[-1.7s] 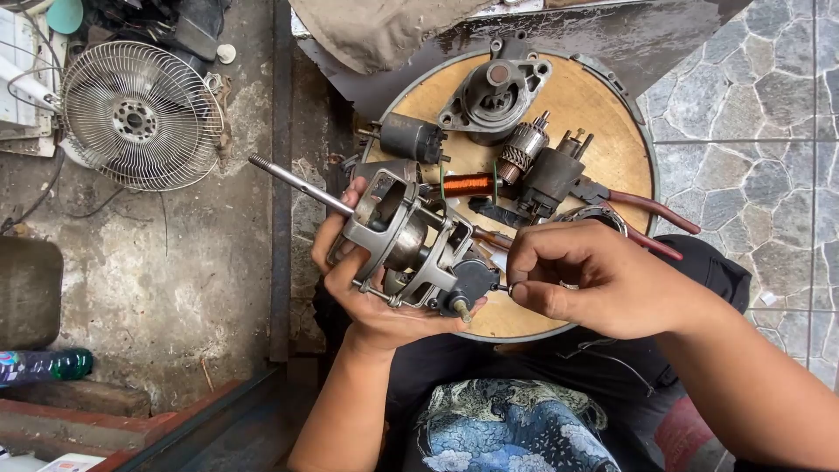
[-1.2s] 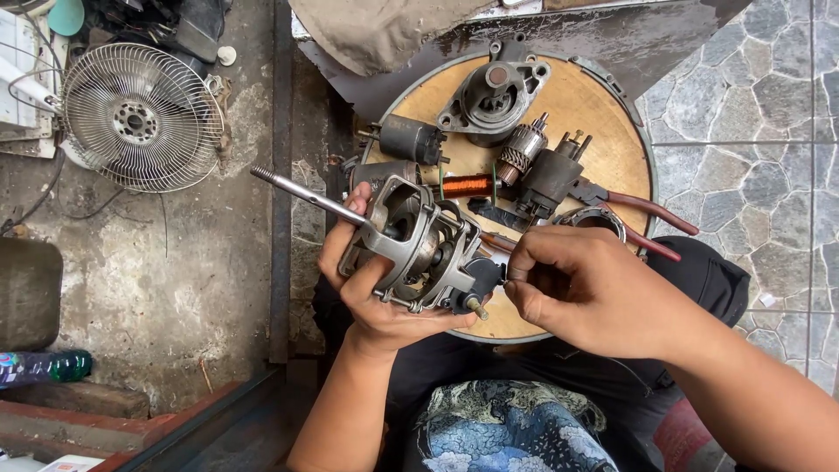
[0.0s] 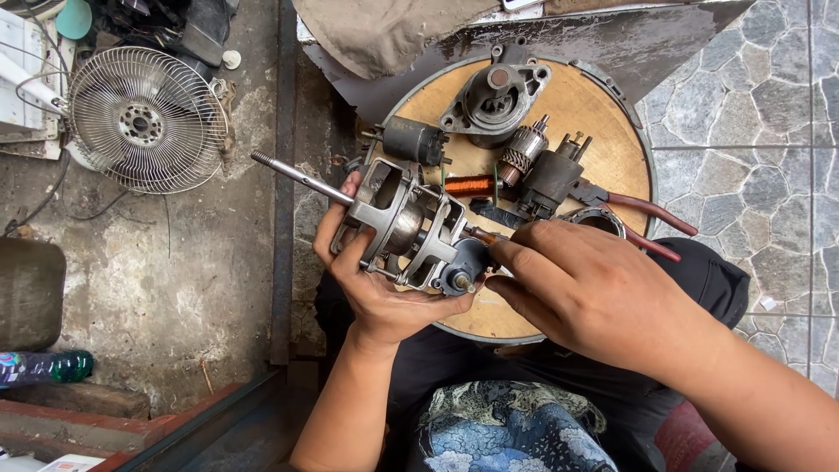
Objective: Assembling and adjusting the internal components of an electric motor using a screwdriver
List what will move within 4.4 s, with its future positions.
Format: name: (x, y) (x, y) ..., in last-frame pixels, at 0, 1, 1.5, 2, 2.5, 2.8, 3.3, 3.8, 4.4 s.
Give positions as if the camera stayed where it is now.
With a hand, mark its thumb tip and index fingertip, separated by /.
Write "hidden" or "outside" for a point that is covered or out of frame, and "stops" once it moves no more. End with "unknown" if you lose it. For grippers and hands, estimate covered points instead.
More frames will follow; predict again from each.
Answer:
metal fan motor with long shaft: (404, 229) (399, 228) (349, 234) (350, 233) (354, 236) (364, 234) (366, 239) (377, 239) (375, 242)
left hand: (480, 282)/(370, 228) (476, 283)/(364, 229) (433, 286)/(307, 237) (429, 282)/(310, 240) (436, 282)/(314, 240) (442, 285)/(323, 236) (445, 289)/(324, 239) (460, 286)/(337, 234) (457, 290)/(338, 235)
right hand: (491, 286)/(494, 250) (491, 278)/(503, 261) (517, 244)/(522, 241) (517, 234)/(510, 230) (520, 220)/(514, 197) (531, 240)/(517, 232) (543, 214)/(527, 220) (520, 233)/(520, 238) (531, 240)/(502, 219)

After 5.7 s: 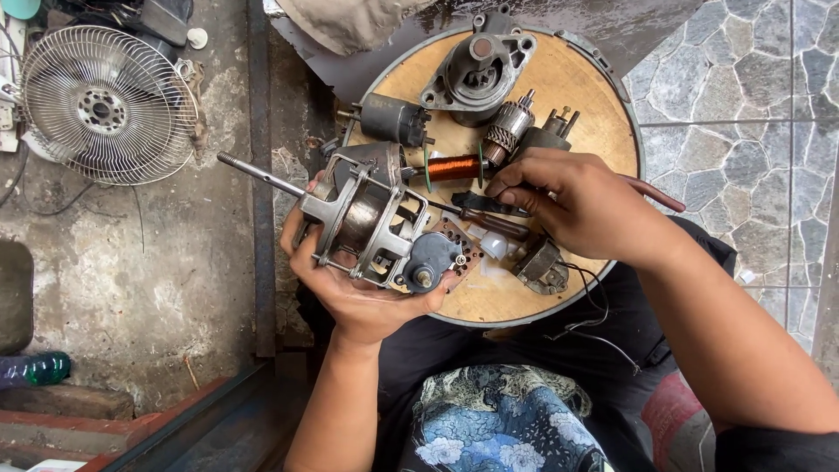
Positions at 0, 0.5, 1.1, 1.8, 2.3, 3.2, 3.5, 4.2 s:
metal fan motor with long shaft: (364, 222) (381, 216) (397, 216) (404, 212) (404, 211) (401, 214) (398, 210) (394, 211)
left hand: (449, 275)/(325, 221) (468, 260)/(342, 210) (474, 249)/(372, 215) (471, 242)/(385, 211) (468, 239)/(382, 211) (459, 239)/(382, 214) (468, 242)/(378, 211) (455, 239)/(374, 213)
right hand: (506, 197)/(495, 195) (515, 235)/(502, 220) (462, 283)/(461, 282) (467, 278)/(461, 273) (463, 264)/(461, 253) (449, 272)/(456, 260) stops

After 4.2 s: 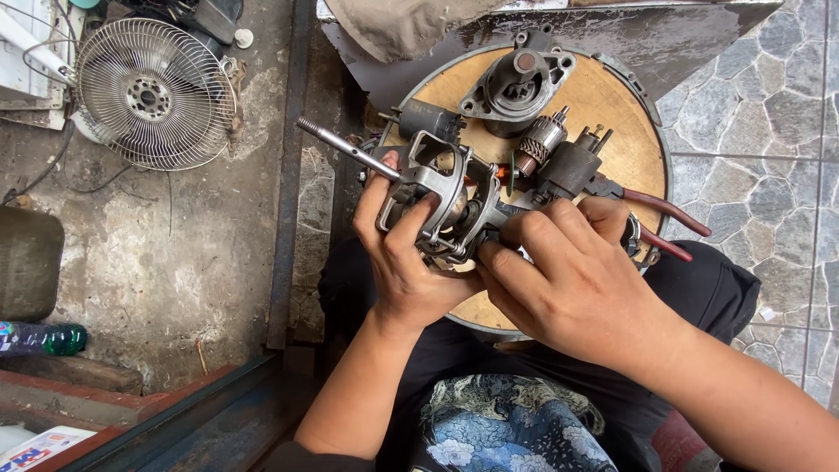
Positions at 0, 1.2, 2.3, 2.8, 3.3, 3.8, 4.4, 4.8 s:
metal fan motor with long shaft: (439, 201) (419, 204) (417, 209) (407, 212) (358, 222) (367, 220) (367, 220) (363, 227)
left hand: (493, 233)/(422, 200) (495, 266)/(383, 193) (492, 268)/(385, 206) (475, 272)/(364, 199) (425, 279)/(299, 222) (433, 278)/(322, 217) (438, 282)/(323, 216) (432, 279)/(322, 219)
right hand: (481, 259)/(494, 250) (511, 263)/(506, 244) (507, 258)/(514, 244) (534, 261)/(548, 241) (556, 225)/(557, 211) (544, 246)/(535, 245) (518, 233)/(525, 241) (502, 225)/(508, 214)

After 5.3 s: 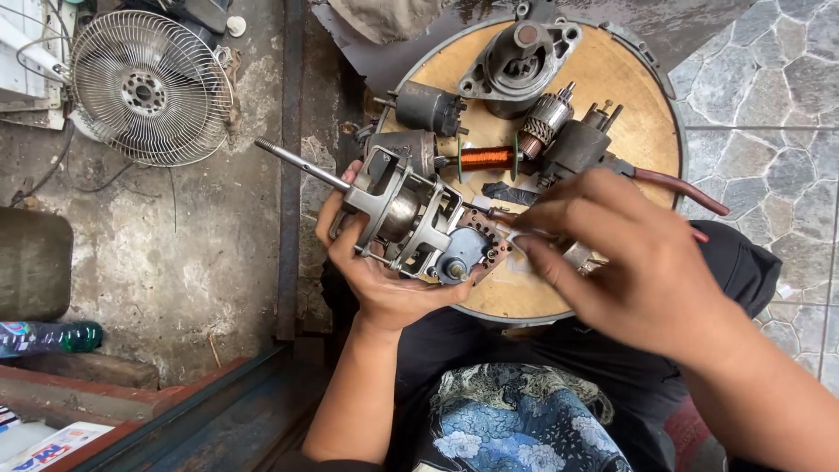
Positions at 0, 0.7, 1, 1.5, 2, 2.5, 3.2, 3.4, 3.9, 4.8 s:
metal fan motor with long shaft: (401, 215) (398, 206) (400, 208) (417, 207) (413, 204) (416, 203) (384, 199) (385, 200) (380, 205) (407, 210)
left hand: (478, 270)/(365, 213) (460, 269)/(353, 193) (473, 264)/(363, 200) (492, 263)/(381, 201) (492, 262)/(378, 198) (493, 261)/(382, 198) (456, 251)/(346, 198) (458, 254)/(346, 200) (450, 257)/(337, 205) (482, 266)/(370, 208)
right hand: (523, 244)/(524, 227) (552, 237)/(550, 229) (536, 253)/(533, 234) (524, 260)/(493, 235) (499, 267)/(491, 226) (509, 255)/(502, 243) (538, 212)/(534, 209) (540, 212)/(533, 215) (520, 213)/(522, 221) (578, 225)/(584, 213)

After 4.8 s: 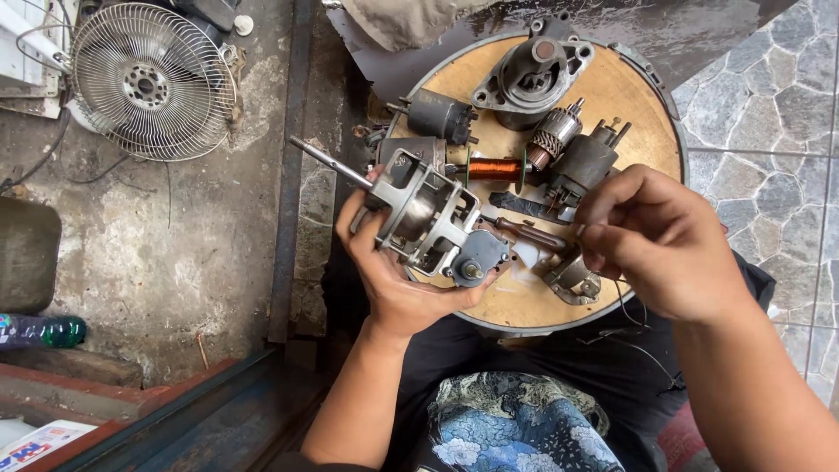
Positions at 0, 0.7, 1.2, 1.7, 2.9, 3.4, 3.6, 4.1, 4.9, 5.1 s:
metal fan motor with long shaft: (422, 214) (446, 207) (456, 216) (462, 211) (468, 223) (442, 219) (440, 223) (435, 197) (447, 206) (452, 210)
left hand: (493, 272)/(386, 210) (513, 273)/(409, 196) (514, 284)/(421, 208) (515, 276)/(434, 201) (513, 313)/(432, 206) (503, 296)/(403, 201) (503, 300)/(395, 201) (479, 270)/(404, 182) (515, 270)/(411, 198) (516, 257)/(424, 208)
right hand: (590, 235)/(596, 223) (578, 217)/(599, 201) (572, 245)/(569, 235) (537, 271)/(532, 256) (549, 306)/(551, 295) (560, 288)/(553, 269) (561, 296)/(552, 285) (566, 268)/(559, 250) (567, 273)/(536, 248) (558, 259)/(537, 241)

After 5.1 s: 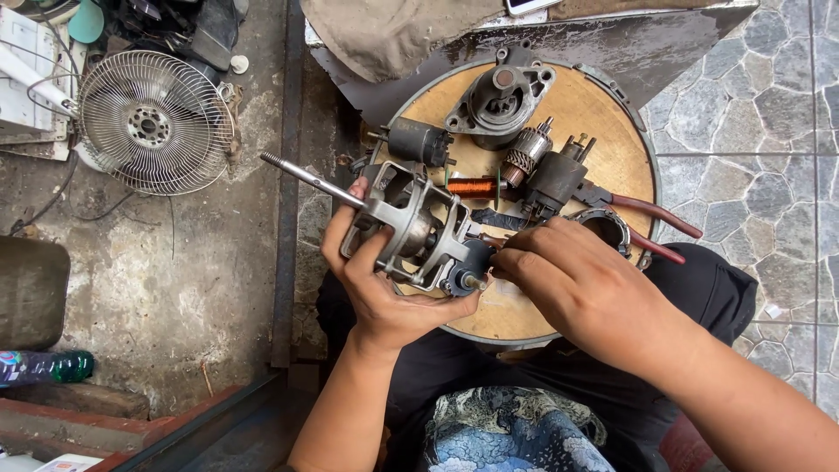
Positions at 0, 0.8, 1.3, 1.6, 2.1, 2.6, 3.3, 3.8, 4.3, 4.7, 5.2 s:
metal fan motor with long shaft: (413, 231) (418, 232) (416, 233) (422, 236) (426, 236) (436, 233) (393, 224) (351, 244) (346, 229) (346, 225) (383, 224)
brown-handled screwdriver: (493, 241) (493, 241) (493, 241) (493, 241) (493, 241) (493, 241) (493, 241) (478, 240) (487, 237) (557, 214) (541, 301)
left hand: (479, 271)/(384, 230) (485, 271)/(394, 235) (482, 270)/(393, 241) (487, 285)/(397, 246) (484, 285)/(402, 243) (493, 277)/(413, 242) (465, 265)/(362, 216) (418, 294)/(304, 232) (400, 285)/(322, 220) (420, 273)/(309, 224) (455, 271)/(359, 225)
right hand: (513, 271)/(495, 255) (507, 270)/(512, 266) (493, 268)/(516, 273) (489, 274)/(517, 273) (489, 274)/(518, 282) (494, 278)/(522, 276) (551, 206)/(571, 216) (538, 258)/(510, 249) (521, 250)/(503, 213) (575, 230)/(587, 200) (574, 326)/(583, 283)

